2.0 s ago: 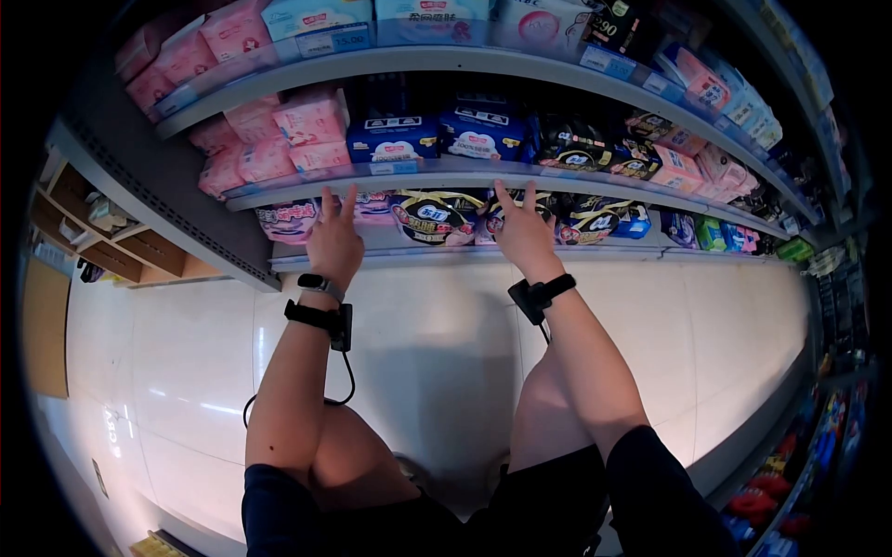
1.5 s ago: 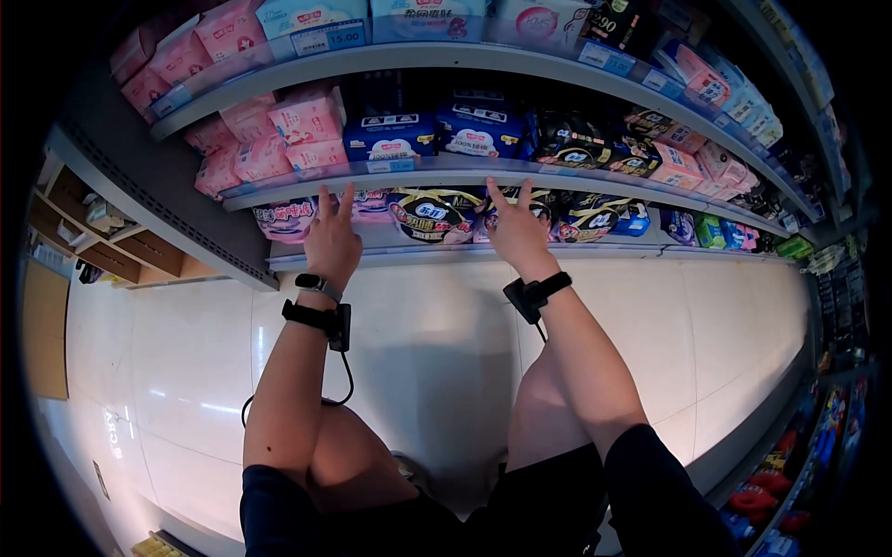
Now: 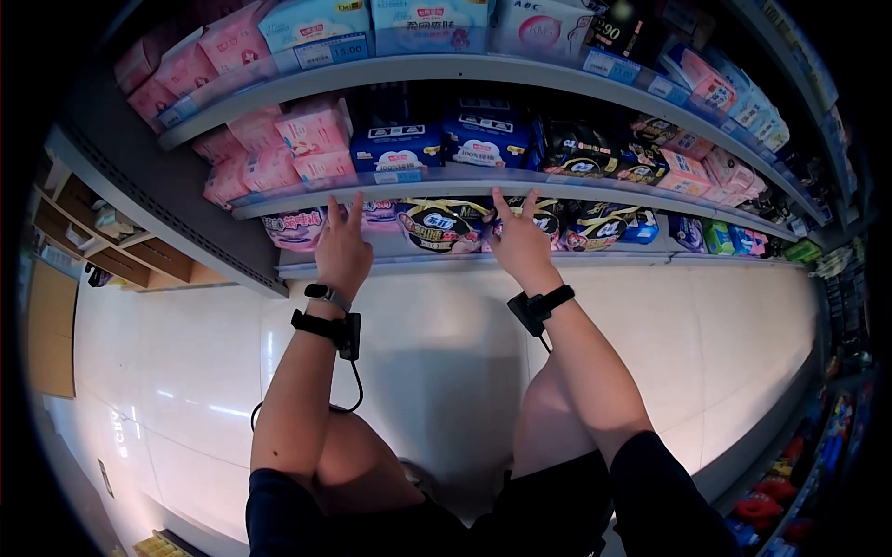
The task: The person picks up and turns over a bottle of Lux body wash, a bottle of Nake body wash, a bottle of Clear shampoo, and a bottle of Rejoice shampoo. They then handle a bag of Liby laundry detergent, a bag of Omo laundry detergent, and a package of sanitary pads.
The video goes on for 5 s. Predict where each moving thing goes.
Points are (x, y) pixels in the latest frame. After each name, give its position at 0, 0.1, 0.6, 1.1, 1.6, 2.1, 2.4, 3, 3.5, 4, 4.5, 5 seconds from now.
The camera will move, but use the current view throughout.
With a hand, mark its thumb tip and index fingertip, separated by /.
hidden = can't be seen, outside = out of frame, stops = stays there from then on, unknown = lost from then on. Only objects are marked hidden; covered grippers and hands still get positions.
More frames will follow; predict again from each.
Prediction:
pink sanitary pad package: (258, 128) (258, 128) (258, 128) (258, 128) (243, 138) (232, 139) (242, 141) (226, 185) (430, 244) (470, 255) (454, 246) (475, 257)
left hand: (355, 239)/(358, 188) (356, 242)/(358, 190) (237, 141)/(245, 140) (230, 122)/(229, 120) (224, 133)/(225, 132) (210, 149)/(214, 144) (242, 158)/(247, 154) (193, 187)/(203, 180) (358, 280)/(365, 274) unknown
right hand: (499, 232)/(496, 184) (499, 232)/(496, 184) (497, 234)/(495, 184) (494, 240)/(496, 183) (490, 239)/(493, 182) (493, 241)/(494, 182) (492, 241)/(494, 183) (498, 242)/(502, 188) (464, 230)/(438, 212) (500, 237)/(487, 205) (484, 215)/(462, 195) (473, 259)/(481, 221)

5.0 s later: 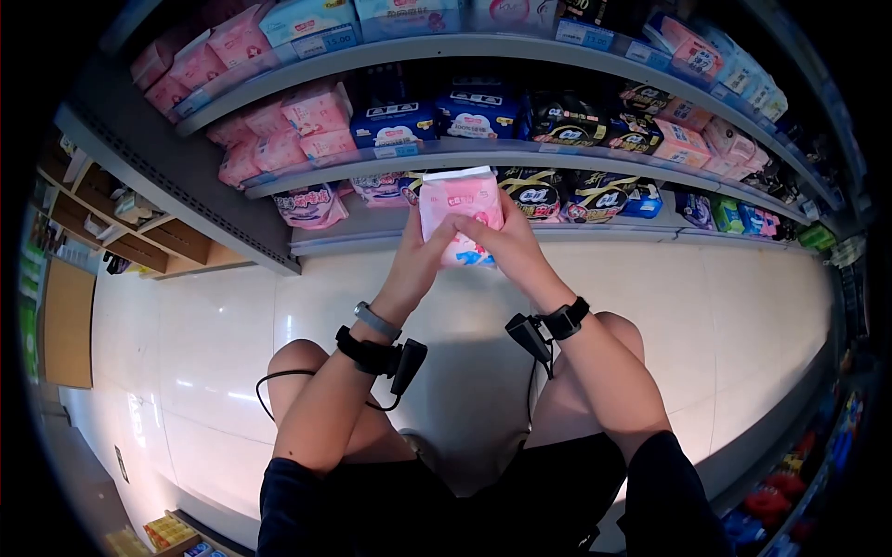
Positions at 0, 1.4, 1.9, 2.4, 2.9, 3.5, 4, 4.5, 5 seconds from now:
pink sanitary pad package: (460, 216) (392, 200) (248, 132) (265, 121) (254, 133) (260, 135) stops
left hand: (450, 213)/(444, 192) (387, 204)/(370, 174) (270, 130)/(215, 145) (288, 115)/(235, 120) (268, 137)/(218, 135) (270, 144)/(224, 140) (262, 143)/(219, 145) (253, 180)/(221, 179) (256, 174)/(229, 170)
right hand: (456, 215)/(467, 184) (426, 237)/(460, 165) (493, 262)/(520, 200) (506, 300)/(526, 243) (486, 292)/(497, 235) (483, 302)/(490, 248) (503, 307)/(512, 256) (470, 312)/(468, 261) (464, 312)/(458, 259)

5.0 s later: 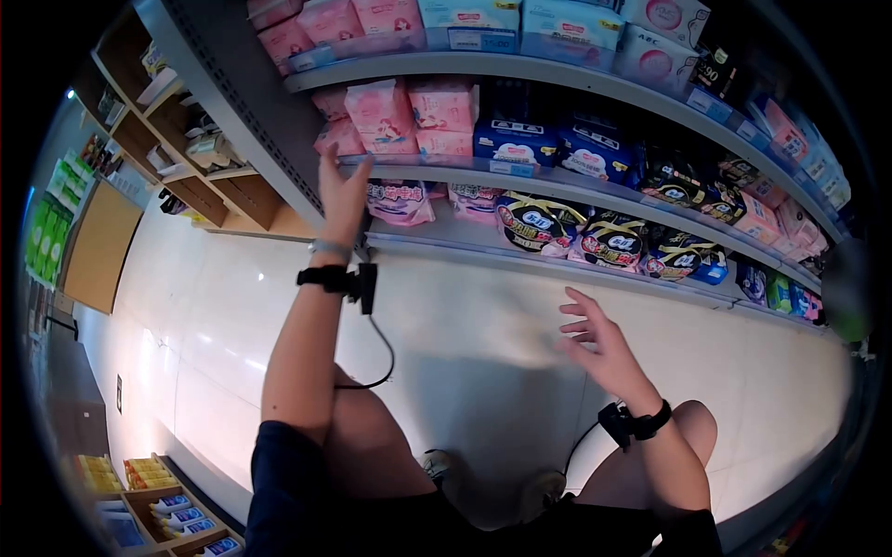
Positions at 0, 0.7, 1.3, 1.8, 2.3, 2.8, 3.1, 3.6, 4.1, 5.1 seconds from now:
pink sanitary pad package: (381, 116) (371, 109) outside outside stops
left hand: (371, 152)/(337, 140) (397, 120)/(352, 114) outside outside outside (410, 6)/outside (475, 58)/(458, 23) (521, 243)/(524, 233) (458, 211)/(476, 210) (467, 219)/(482, 218)
right hand: (563, 342)/(567, 290) (609, 362)/(619, 316) (565, 346)/(567, 302) (573, 345)/(572, 307) (581, 330)/(581, 294) (583, 334)/(581, 301) (592, 319)/(593, 289) (602, 299)/(609, 263) (676, 265)/(676, 243) (631, 256)/(620, 243)

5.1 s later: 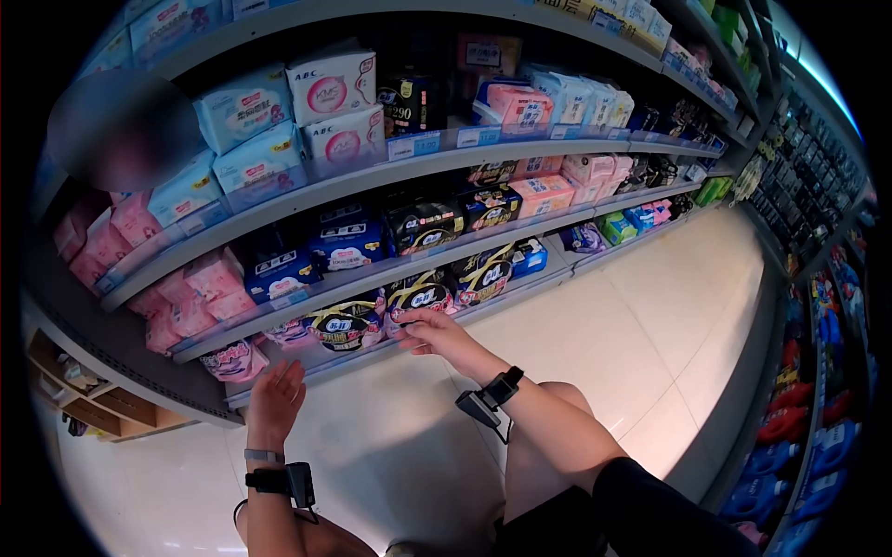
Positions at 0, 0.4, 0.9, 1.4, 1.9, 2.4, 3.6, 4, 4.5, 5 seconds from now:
left hand: (271, 366)/(284, 357) (263, 373)/(277, 365) (266, 374)/(280, 366) (273, 372)/(284, 364) (279, 372)/(291, 364) (278, 373)/(292, 363) (267, 379)/(279, 376) (249, 378)/(258, 373) (271, 373)/(283, 365) (272, 375)/(284, 368)

